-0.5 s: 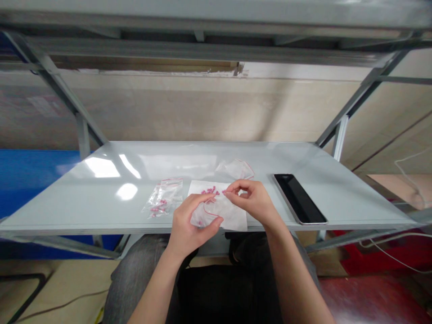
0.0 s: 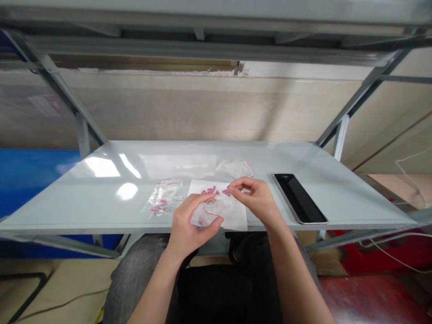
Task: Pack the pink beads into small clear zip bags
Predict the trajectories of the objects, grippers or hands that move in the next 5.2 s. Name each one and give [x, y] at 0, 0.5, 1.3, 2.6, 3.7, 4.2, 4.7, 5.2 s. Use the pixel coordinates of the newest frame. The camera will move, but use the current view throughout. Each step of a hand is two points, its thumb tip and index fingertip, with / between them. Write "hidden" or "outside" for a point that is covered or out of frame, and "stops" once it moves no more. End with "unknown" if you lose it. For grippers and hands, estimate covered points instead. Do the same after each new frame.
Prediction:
small clear zip bag: [205, 213] [205, 213] [205, 214] [206, 214] [205, 215] [203, 211] [211, 214] [210, 221]
left hand: [219, 215]/[217, 197] [219, 216]/[217, 197] [219, 216]/[216, 197] [219, 215]/[217, 199] [219, 216]/[215, 198] [213, 212]/[210, 192] [201, 201]/[200, 202] [199, 208]/[200, 210]
right hand: [229, 190]/[228, 192] [229, 194]/[230, 197] [221, 200]/[221, 201] [235, 191]/[233, 191] [217, 206]/[214, 207] [217, 211]/[217, 212] [219, 201]/[221, 194] [216, 207]/[223, 197]

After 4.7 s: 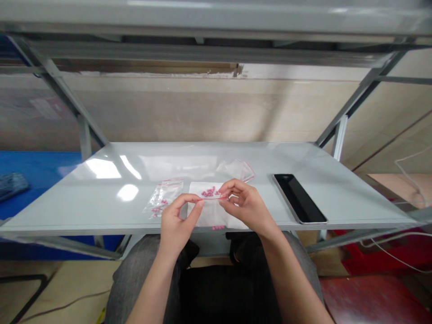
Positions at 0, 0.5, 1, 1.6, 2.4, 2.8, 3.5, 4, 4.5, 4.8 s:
small clear zip bag: [211, 214] [211, 221] [212, 223] [212, 224] [207, 220] [187, 222] [164, 200] [161, 203] stops
small clear zip bag: hidden hidden hidden hidden hidden hidden [238, 173] [231, 172] [208, 201] [201, 203]
left hand: [202, 202]/[201, 202] [200, 209]/[201, 210] [209, 215]/[209, 224] [209, 217]/[208, 225] [198, 211]/[196, 218] [184, 199]/[182, 203] [153, 185]/[147, 184] [167, 192]/[168, 189] [191, 204]/[200, 194] [194, 206]/[193, 202]
right hand: [220, 201]/[221, 194] [217, 207]/[224, 198] [212, 216]/[221, 205] [217, 215]/[215, 211] [212, 207]/[217, 212] [195, 207]/[202, 211] [251, 179]/[247, 181] [234, 176]/[233, 173] [216, 205]/[204, 196] [216, 208]/[215, 194]

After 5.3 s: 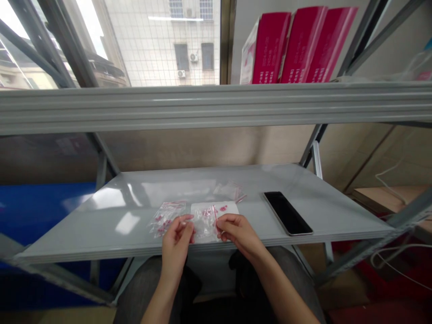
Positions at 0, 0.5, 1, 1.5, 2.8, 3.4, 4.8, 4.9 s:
small clear zip bag: [205, 225] [205, 242] [204, 245] [205, 242] [202, 237] [200, 233] stops
left hand: [193, 222]/[191, 218] [206, 234]/[199, 248] [204, 235]/[203, 248] [199, 241]/[197, 255] [210, 241]/[206, 226] [208, 240]/[203, 224] [208, 236]/[202, 224] [208, 236]/[202, 224]
right hand: [215, 223]/[217, 229] [204, 246]/[211, 247] [208, 240]/[211, 245] [216, 241]/[221, 247] [217, 225]/[223, 237] [206, 217]/[203, 221] [229, 204]/[225, 206] [223, 205]/[221, 206]

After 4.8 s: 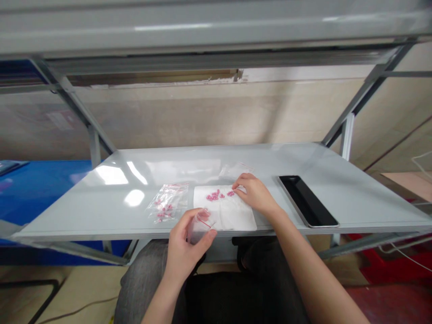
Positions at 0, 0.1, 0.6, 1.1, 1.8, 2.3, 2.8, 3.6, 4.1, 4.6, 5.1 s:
small clear zip bag: [201, 224] [201, 224] [201, 223] [200, 224] [200, 224] [201, 225] [200, 225] [201, 237] [203, 235] [197, 237] [201, 240]
left hand: [212, 227]/[206, 213] [212, 227]/[206, 213] [212, 227]/[206, 213] [211, 226]/[205, 213] [212, 227]/[206, 213] [213, 228]/[207, 214] [212, 227]/[206, 214] [198, 226]/[196, 223] [193, 224]/[193, 234] [204, 233]/[203, 237] [205, 234]/[204, 245]
right hand: [236, 189]/[232, 190] [230, 190]/[228, 191] [227, 190]/[223, 191] [234, 194]/[233, 197] [224, 195]/[224, 197] [229, 191]/[225, 191] [230, 189]/[227, 190] [210, 226]/[212, 223] [210, 224]/[215, 207] [205, 235]/[214, 217] [207, 236]/[214, 224]

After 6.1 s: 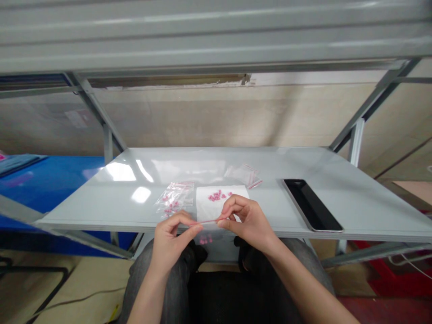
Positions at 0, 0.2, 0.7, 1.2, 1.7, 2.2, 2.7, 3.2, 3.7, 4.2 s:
small clear zip bag: [209, 232] [209, 232] [171, 195] [168, 203] stops
small clear zip bag: hidden hidden hidden hidden [235, 174] [235, 174] [235, 175] [251, 178] [226, 243] [216, 288]
left hand: [202, 225]/[197, 230] [200, 225]/[196, 232] [160, 181]/[159, 177] [215, 180]/[221, 171] [193, 167]/[197, 165] [162, 168]/[165, 165] [154, 216]/[154, 215] [150, 179]/[147, 181] [216, 265]/[214, 236] [205, 278]/[205, 265]
right hand: [215, 224]/[225, 217] [214, 222]/[224, 218] [243, 189]/[243, 188] [243, 184]/[243, 176] [244, 181]/[241, 181] [244, 182]/[241, 182] [244, 182]/[241, 183] [257, 175]/[250, 172] [219, 282]/[207, 269] [226, 290]/[224, 289]

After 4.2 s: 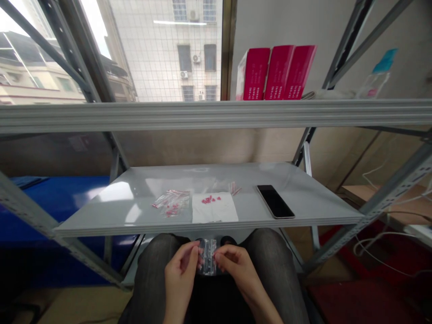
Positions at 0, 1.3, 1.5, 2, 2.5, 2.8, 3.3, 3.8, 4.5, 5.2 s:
small clear zip bag: [207, 256] [212, 250] [212, 258] [209, 260] [192, 213] [206, 211] [213, 216] stops
left hand: [200, 248]/[200, 244] [206, 257]/[207, 268] [204, 260]/[203, 270] [212, 267]/[216, 243] [200, 206]/[195, 198] [212, 211]/[208, 201] [218, 219]/[216, 207] [217, 216]/[213, 205] stops
right hand: [214, 253]/[213, 258] [214, 258]/[216, 266] [219, 255]/[221, 263] [220, 252]/[224, 259] [223, 201]/[221, 202] [223, 194]/[222, 195] [223, 198]/[222, 201] [215, 202]/[213, 203] [223, 196]/[219, 199] [219, 196]/[216, 197]

